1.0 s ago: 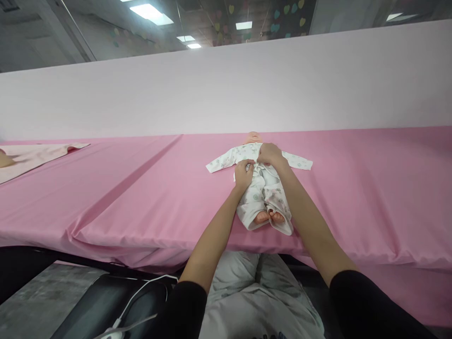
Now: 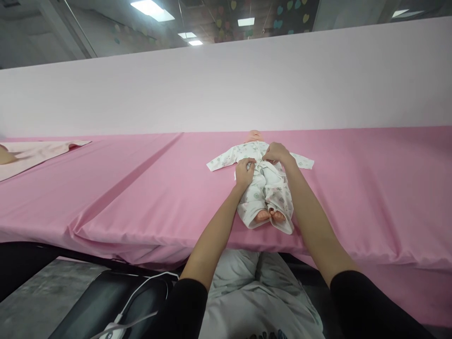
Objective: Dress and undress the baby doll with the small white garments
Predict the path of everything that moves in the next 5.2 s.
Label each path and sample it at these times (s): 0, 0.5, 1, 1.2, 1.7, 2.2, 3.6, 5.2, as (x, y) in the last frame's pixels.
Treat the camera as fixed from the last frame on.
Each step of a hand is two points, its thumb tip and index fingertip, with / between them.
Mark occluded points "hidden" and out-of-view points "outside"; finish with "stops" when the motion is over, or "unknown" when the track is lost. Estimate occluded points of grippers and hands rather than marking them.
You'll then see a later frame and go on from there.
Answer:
white patterned baby pants: (264, 196) (264, 196) (264, 196) (264, 196) (263, 194) (262, 195) (263, 197) (266, 205)
left hand: (252, 163)/(256, 163) (255, 161)/(256, 162) (212, 162)/(212, 158) (242, 161)/(244, 156) (249, 166)/(248, 154) (239, 174)/(243, 157) (246, 168)/(242, 169) (255, 190)/(254, 191)
right hand: (266, 160)/(267, 160) (262, 155)/(272, 155) (314, 145)/(315, 140) (283, 141)/(284, 137) (263, 170)/(268, 163) (267, 176)/(269, 167) (268, 173)/(275, 176) (278, 200)/(277, 192)

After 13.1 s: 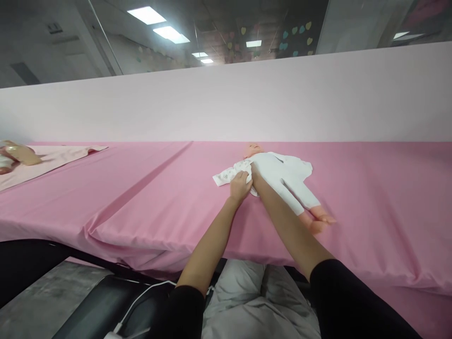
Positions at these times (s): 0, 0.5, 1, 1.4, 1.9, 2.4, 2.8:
white patterned baby shirt: (259, 173) (256, 179) (254, 180) (254, 178) (252, 179) (257, 180) (261, 181)
left hand: (248, 178)/(248, 180) (238, 182)/(234, 169) (239, 175)/(234, 169) (226, 177)/(225, 171) (228, 177)/(228, 176) unknown

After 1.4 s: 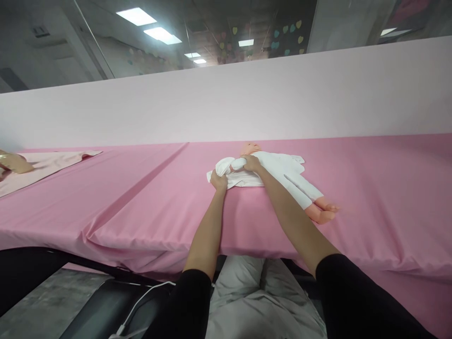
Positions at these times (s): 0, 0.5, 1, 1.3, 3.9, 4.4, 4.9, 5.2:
baby doll with white cloth body: (280, 172) (279, 171) (279, 172) (284, 170) (261, 176) stops
white patterned baby shirt: (251, 176) (249, 177) (254, 179) (257, 179) (270, 176) stops
right hand: (246, 167)/(240, 161) (245, 169)/(239, 163) (239, 172)/(234, 166) (243, 170)/(238, 161) (281, 174)/(283, 164) (281, 174)/(285, 164) (276, 171)/(277, 159) (278, 170)/(277, 163)

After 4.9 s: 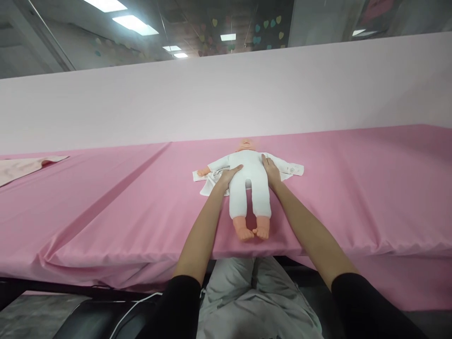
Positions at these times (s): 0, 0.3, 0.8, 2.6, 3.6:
baby doll with white cloth body: (249, 174) (249, 175) (250, 175) (236, 177) (226, 176)
left hand: (243, 167)/(239, 170) (242, 167)/(239, 170) (242, 169)/(239, 171) (226, 171)/(223, 171) (212, 169)/(218, 173)

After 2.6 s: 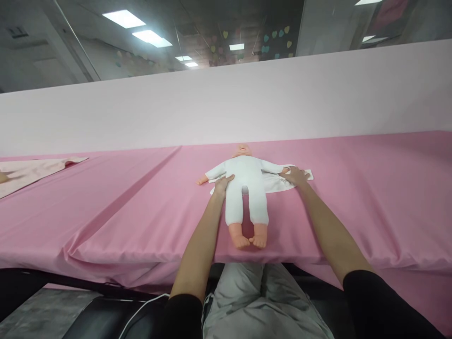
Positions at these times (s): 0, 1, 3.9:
baby doll with white cloth body: (245, 181) (235, 180) (194, 168)
white patterned baby shirt: (273, 182) (271, 183) (263, 180)
left hand: (236, 175)/(232, 175) (223, 172)/(228, 176) (238, 188)/(234, 185)
right hand: (279, 174)/(286, 172) (291, 167)/(286, 168) (222, 181)/(219, 179)

